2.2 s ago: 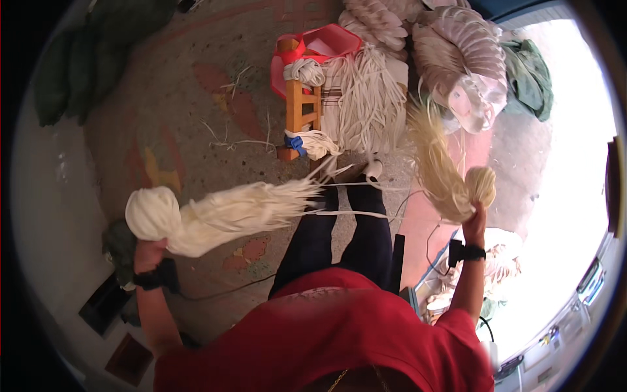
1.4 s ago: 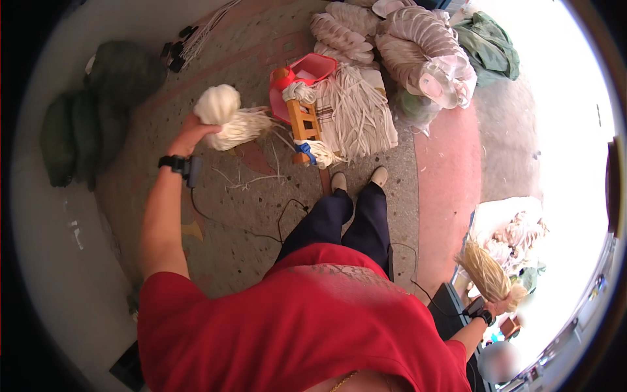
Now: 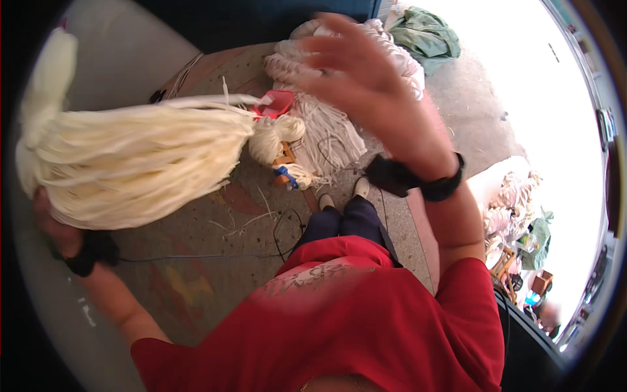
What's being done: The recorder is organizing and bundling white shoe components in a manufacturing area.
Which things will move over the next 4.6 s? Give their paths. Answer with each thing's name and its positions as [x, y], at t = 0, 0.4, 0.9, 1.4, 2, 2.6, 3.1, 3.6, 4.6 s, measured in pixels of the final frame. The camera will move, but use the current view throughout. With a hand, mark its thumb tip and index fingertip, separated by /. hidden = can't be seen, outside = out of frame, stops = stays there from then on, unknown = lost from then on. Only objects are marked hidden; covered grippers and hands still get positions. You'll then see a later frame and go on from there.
cream shoelace bundle: [127, 157] [111, 158] [242, 116] [295, 114] [292, 117] [299, 113] [300, 99] stops
bundle of white shoe uppers: [392, 59] [392, 59] [392, 59] [392, 59] [392, 59] [392, 59] [392, 59] [375, 53] [435, 45]
left hand: [45, 192]/[50, 169] [73, 162]/[70, 145] [222, 138]/[222, 115] [258, 143]/[261, 124] [262, 146]/[257, 127] [271, 138]/[270, 127] [280, 101]/[275, 95] [346, 45]/[332, 40] [408, 10]/[401, 10]
right hand: [315, 88]/[329, 27] [538, 180]/[541, 174] [520, 236]/[517, 235] [489, 125]/[487, 126] [476, 125]/[473, 127] [452, 119]/[451, 121] [410, 91]/[409, 93] [386, 95]/[391, 89] [426, 72]/[419, 74]

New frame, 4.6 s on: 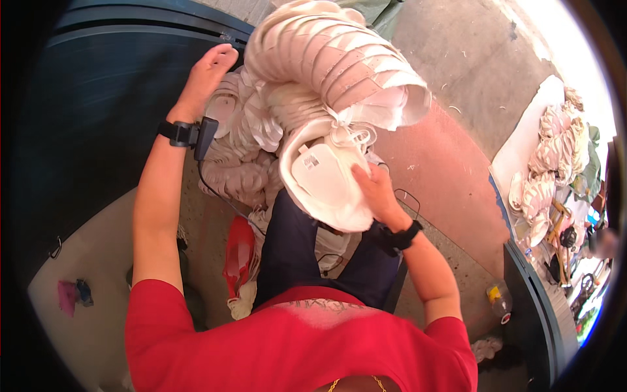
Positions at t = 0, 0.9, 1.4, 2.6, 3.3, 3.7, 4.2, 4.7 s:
bundle of white shoe uppers: [338, 103] [352, 123] [347, 131] [354, 127] [393, 107] [414, 55] [400, 74] [400, 74]
bundle of white shoe uppers: [260, 113] [260, 113] [260, 113] [260, 113] [260, 113] [260, 113] [271, 104] [275, 100]
left hand: [237, 59]/[236, 53] [302, 137]/[312, 115] [304, 152]/[315, 130] [306, 153]/[318, 130] [308, 131]/[312, 115] [251, 136]/[251, 127] [259, 122]/[241, 108] [260, 116]/[240, 110]
right hand: [353, 166]/[345, 169] [322, 157]/[333, 147] [326, 168]/[335, 156] [328, 166]/[340, 156] [431, 106]/[423, 100] [453, 59]/[446, 50] [323, 131]/[336, 113] [315, 138]/[335, 116]

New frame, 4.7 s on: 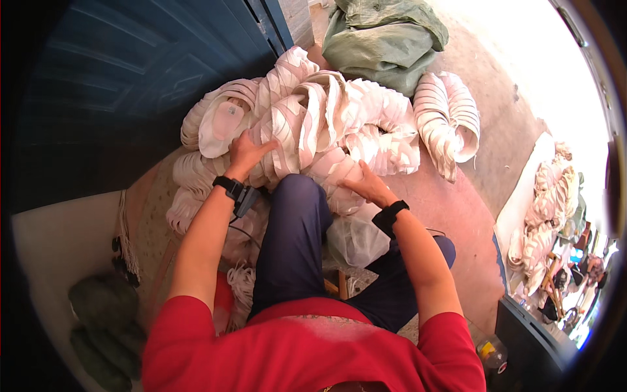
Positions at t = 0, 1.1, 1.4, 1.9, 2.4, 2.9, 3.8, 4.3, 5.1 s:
bundle of white shoe uppers: [338, 176] [430, 170] [543, 198] [505, 117] [476, 143] [465, 168] [383, 233] stops
bundle of white shoe uppers: [302, 122] [292, 90] [281, 120] [290, 121] [300, 121] [295, 122] [323, 125] [389, 63] [449, 122]
bundle of white shoe uppers: [194, 186] [194, 186] [194, 186] [194, 186] [194, 186] [194, 186] [194, 186] [194, 186] [212, 191]
left hand: [273, 142]/[245, 130] [267, 49]/[274, 61] [236, 101]/[250, 103] [248, 112]/[258, 111] [258, 120]/[266, 128] [256, 130]/[264, 132] [149, 240]/[150, 235] [70, 322]/[68, 318] [202, 221]/[204, 225]
right hand: [342, 183]/[362, 161] [457, 133]/[449, 130] [595, 99]/[580, 66] [546, 104]/[547, 94] [488, 193]/[494, 184] [453, 201]/[454, 199] [343, 112]/[357, 94] outside [471, 139]/[472, 146]

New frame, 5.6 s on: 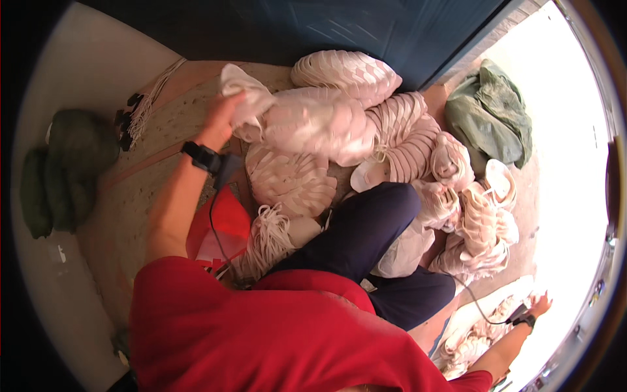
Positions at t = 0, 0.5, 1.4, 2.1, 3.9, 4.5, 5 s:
bundle of white shoe uppers: [304, 120] [217, 82] [496, 167] [483, 192] [483, 192] hidden hidden
bundle of white shoe uppers: [290, 178] [290, 178] [290, 178] [284, 172] [562, 162] [502, 170] [491, 165]
left hand: [245, 92]/[245, 92] [199, 40]/[200, 45] [494, 184]/[488, 171] [249, 169]/[245, 165] unknown
right hand: [545, 291]/[550, 295] [512, 357]/[514, 354] [518, 228]/[510, 224] [485, 249]/[481, 250] [538, 201]/[535, 197] [502, 220]/[513, 216] [488, 198]/[499, 187]

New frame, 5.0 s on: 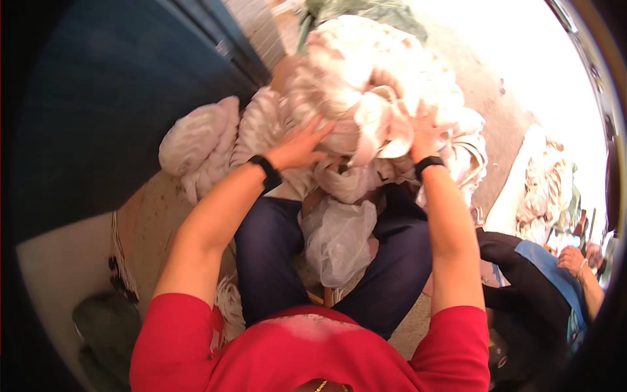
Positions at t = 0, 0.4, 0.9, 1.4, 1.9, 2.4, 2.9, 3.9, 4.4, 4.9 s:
bundle of white shoe uppers: [370, 88] [355, 96] [363, 96] [371, 88] [365, 87] [369, 89] [379, 89] [375, 98] [373, 93] [348, 99]
bundle of white shoe uppers: [199, 145] [199, 145] [199, 155] [203, 163] [199, 147] [279, 77] stops
bundle of white shoe uppers: [265, 127] [265, 127] [265, 127] [265, 127] [265, 127] [265, 127] [265, 127] [275, 151] [270, 157] [194, 183]
left hand: [322, 156]/[334, 122] [199, 152]/[192, 135] [197, 147]/[187, 124] [198, 181]/[194, 176] [163, 129]/[157, 117] [263, 69]/[254, 45] [284, 136]/[285, 124] [270, 177]/[271, 172] [256, 171]/[252, 171] [184, 170]/[179, 170]
right hand: [398, 121]/[400, 100] [417, 123]/[414, 103] [420, 135]/[424, 113] [421, 123]/[423, 102] [409, 118]/[415, 103] [416, 124]/[423, 113] [422, 120]/[428, 104] [414, 126]/[418, 108] [407, 117]/[415, 96] [434, 159]/[450, 131]

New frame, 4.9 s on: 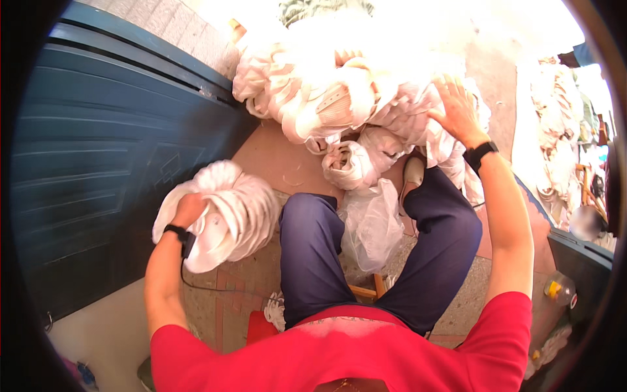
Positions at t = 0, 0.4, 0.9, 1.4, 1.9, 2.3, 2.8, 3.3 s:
bundle of white shoe uppers: [220, 214] [200, 202] [382, 88] [358, 120] [339, 152] stops
single white shoelace: hidden hidden hidden hidden hidden [277, 297] [276, 313] [222, 277]
left hand: [205, 202]/[201, 204] [155, 198]/[162, 198] [268, 170]/[298, 150] [348, 152]/[361, 149] [188, 195]/[192, 185] [288, 311]/[291, 298] [258, 344]/[257, 345] [92, 250]/[89, 257]
right hand: [433, 112]/[436, 78] [507, 184]/[513, 160] [440, 200]/[479, 140] [424, 145]/[431, 128] [463, 152]/[461, 138] [481, 185]/[480, 172] [452, 187]/[450, 180] [465, 182]/[462, 177]

